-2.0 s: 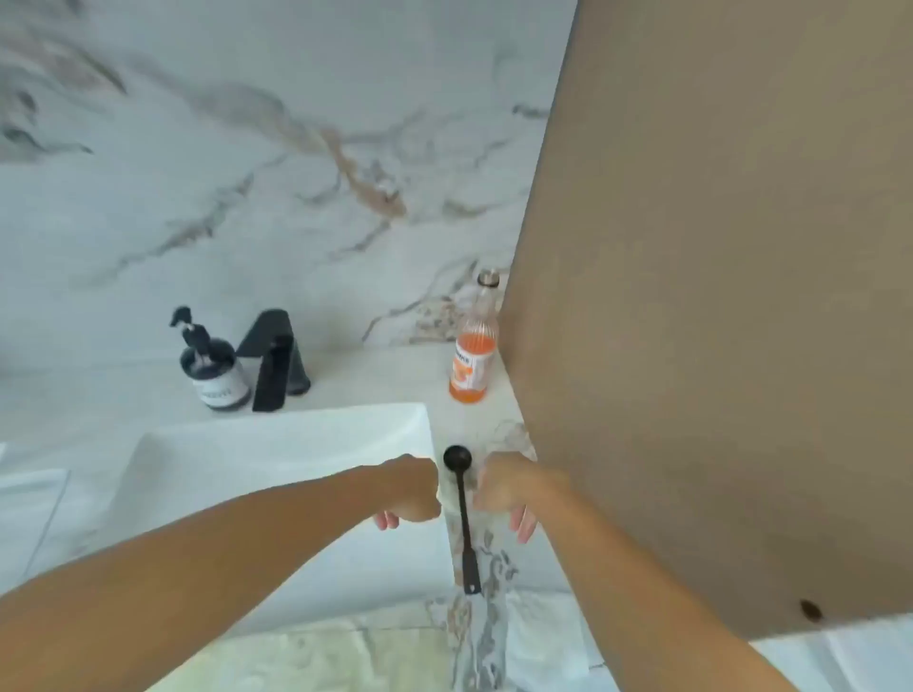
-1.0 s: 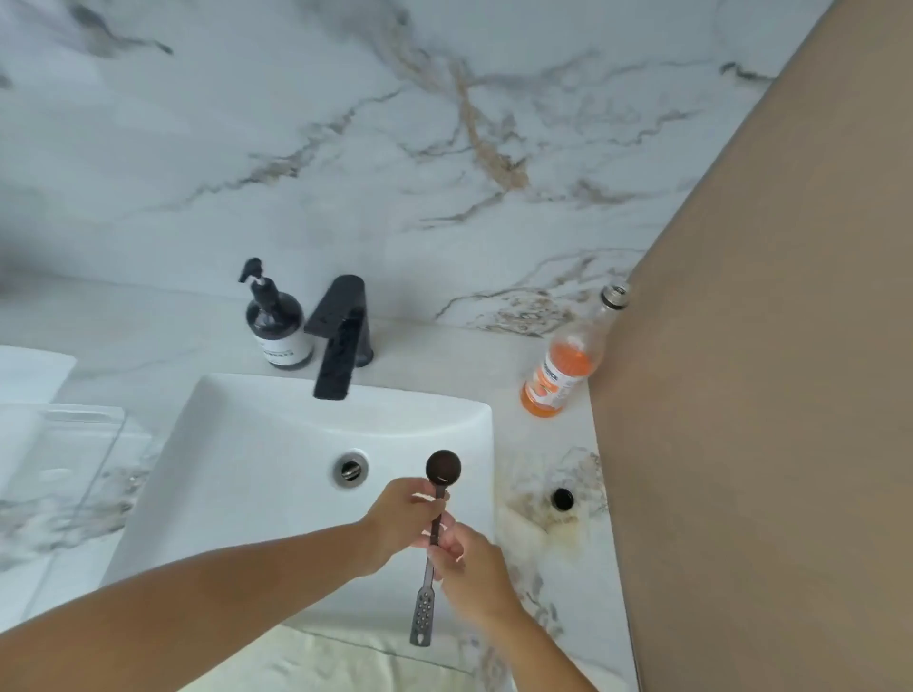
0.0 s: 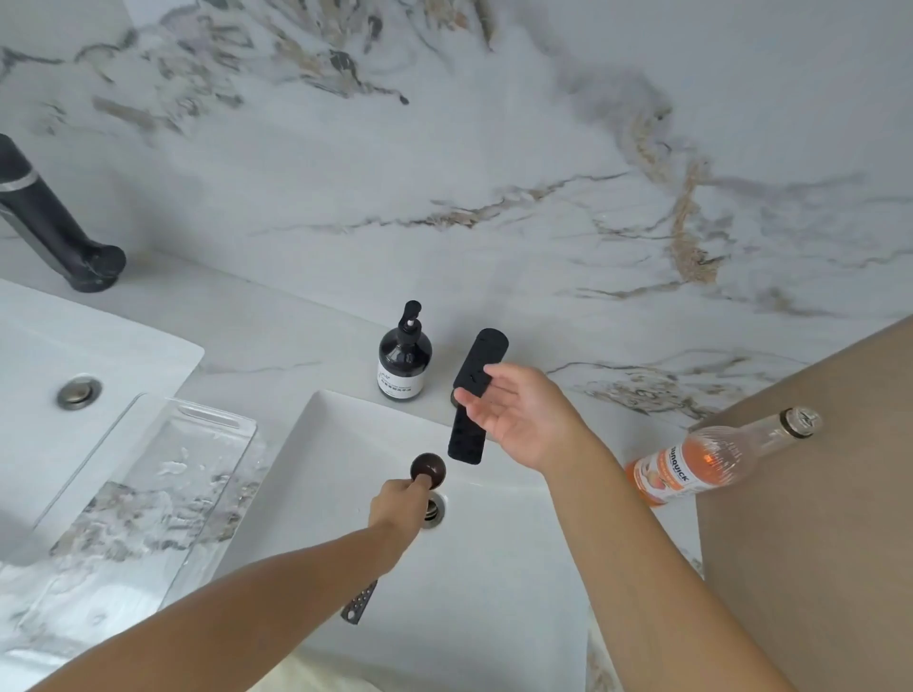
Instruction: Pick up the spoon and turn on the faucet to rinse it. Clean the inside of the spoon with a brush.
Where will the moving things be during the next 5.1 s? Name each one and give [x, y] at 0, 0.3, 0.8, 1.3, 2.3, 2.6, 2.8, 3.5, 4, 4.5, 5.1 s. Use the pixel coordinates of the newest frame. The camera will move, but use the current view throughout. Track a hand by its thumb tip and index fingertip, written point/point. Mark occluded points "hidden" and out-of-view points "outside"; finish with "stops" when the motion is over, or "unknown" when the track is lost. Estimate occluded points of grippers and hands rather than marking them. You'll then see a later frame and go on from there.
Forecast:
dark long-handled spoon: [394, 537] [403, 539] [437, 555] [481, 523] [473, 519] [455, 544] [476, 545] [454, 538] [462, 532] [481, 526] [489, 516]
left hand: [421, 483]/[420, 504] [436, 474]/[422, 507] [450, 489]/[455, 488] [441, 465]/[450, 479] [442, 473]/[456, 470] [445, 477]/[456, 473] [432, 487]/[461, 483] [450, 429]/[449, 451] [459, 439]/[456, 453] [456, 443]/[453, 451] [460, 446]/[463, 448]
right hand: [480, 373]/[472, 373] [501, 361]/[480, 355] [503, 462]/[496, 457] [494, 535]/[488, 559] [477, 528]/[489, 557] [444, 543]/[455, 581] [468, 552]/[482, 583] [447, 530]/[440, 557] [465, 524]/[448, 557] [484, 535]/[486, 556] [496, 528]/[497, 555]

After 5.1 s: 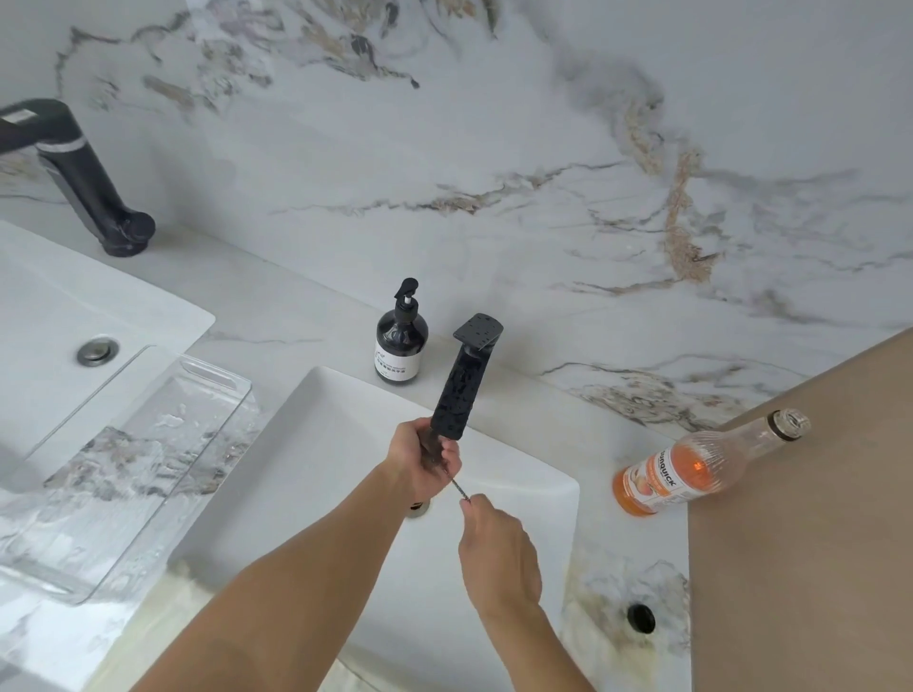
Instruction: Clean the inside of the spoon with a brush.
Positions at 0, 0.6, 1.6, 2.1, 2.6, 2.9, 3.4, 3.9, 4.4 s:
dark long-handled spoon: [466, 498] [455, 526] [489, 478] [501, 426] [475, 411] [478, 410] [478, 406] [492, 421] [439, 444]
left hand: [446, 427]/[448, 429] [454, 431]/[428, 444] [423, 465]/[440, 469] [431, 451]/[445, 452] [427, 458]/[428, 479] [425, 446]/[431, 470] [421, 446]/[426, 464] [427, 458]/[437, 467] [378, 472]/[384, 497]
right hand: [471, 510]/[470, 538] [458, 520]/[445, 554] [498, 473]/[500, 488] [464, 441]/[461, 431] [437, 461]/[431, 452] [434, 453]/[429, 448] [430, 456]/[427, 442] [439, 477]/[430, 448] [430, 442]/[426, 442]

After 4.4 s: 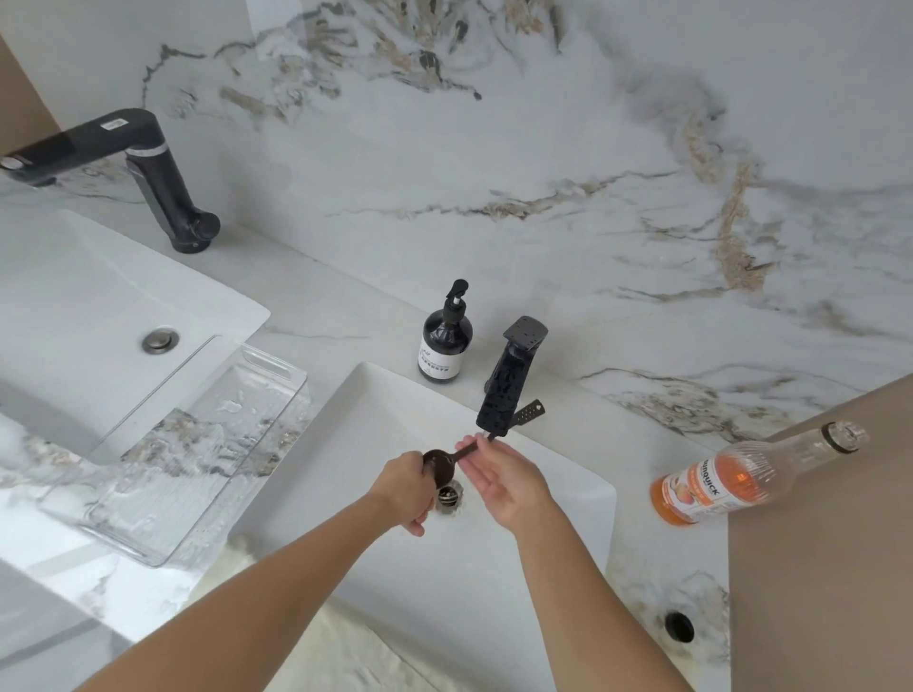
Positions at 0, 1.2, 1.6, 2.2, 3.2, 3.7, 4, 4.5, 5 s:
dark long-handled spoon: [481, 441] [422, 442] [490, 452] [498, 502] [489, 518] [501, 517] [493, 506] [499, 499] [491, 496]
left hand: [422, 465]/[427, 488] [356, 431]/[367, 439] [418, 416]/[435, 429] [474, 412]/[470, 445] [483, 429]/[470, 444] [492, 430]/[500, 428] [495, 410]/[503, 427] [491, 439]/[500, 429] [493, 440]/[496, 438]
right hand: [473, 438]/[468, 439] [495, 457]/[493, 452] [566, 479]/[564, 475] [532, 568]/[516, 557] [509, 549]/[492, 570] [513, 536]/[492, 556] [491, 520]/[469, 547] [503, 514]/[489, 534] [491, 505]/[472, 516]

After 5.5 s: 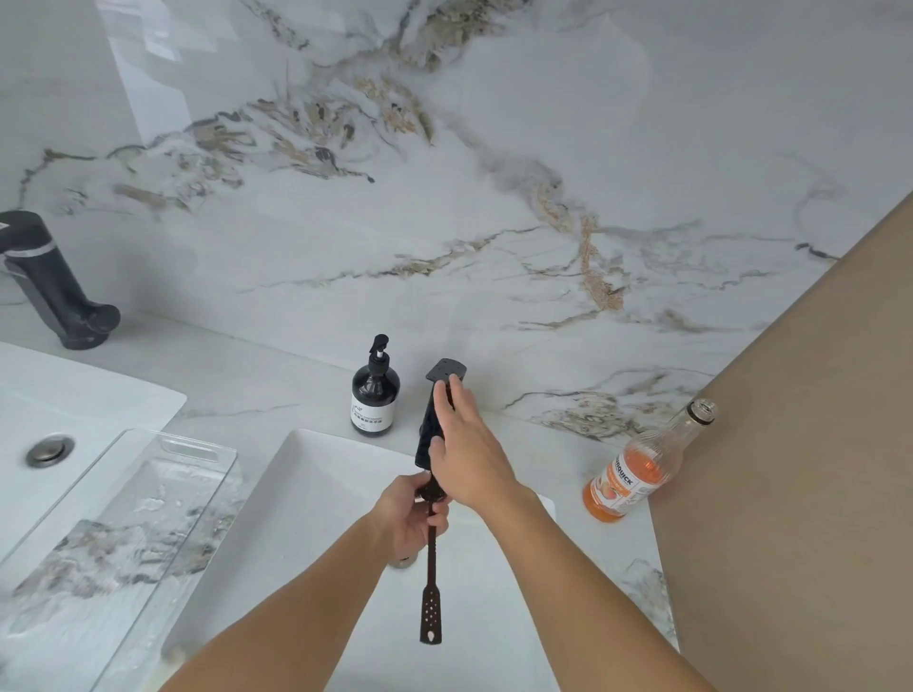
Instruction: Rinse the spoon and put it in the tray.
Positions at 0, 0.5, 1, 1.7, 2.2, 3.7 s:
dark long-handled spoon: [431, 559] [423, 553] [396, 563] [452, 401] [427, 413] [114, 561]
left hand: [436, 483]/[439, 490] [424, 472]/[430, 482] [447, 460]/[454, 486] [487, 277]/[516, 315] [433, 294]/[436, 308] [147, 472]/[179, 488]
right hand: [443, 432]/[439, 379] [441, 455]/[434, 406] [455, 480]/[397, 517] [495, 343]/[422, 410] [418, 432]/[410, 467] [109, 591]/[117, 583]

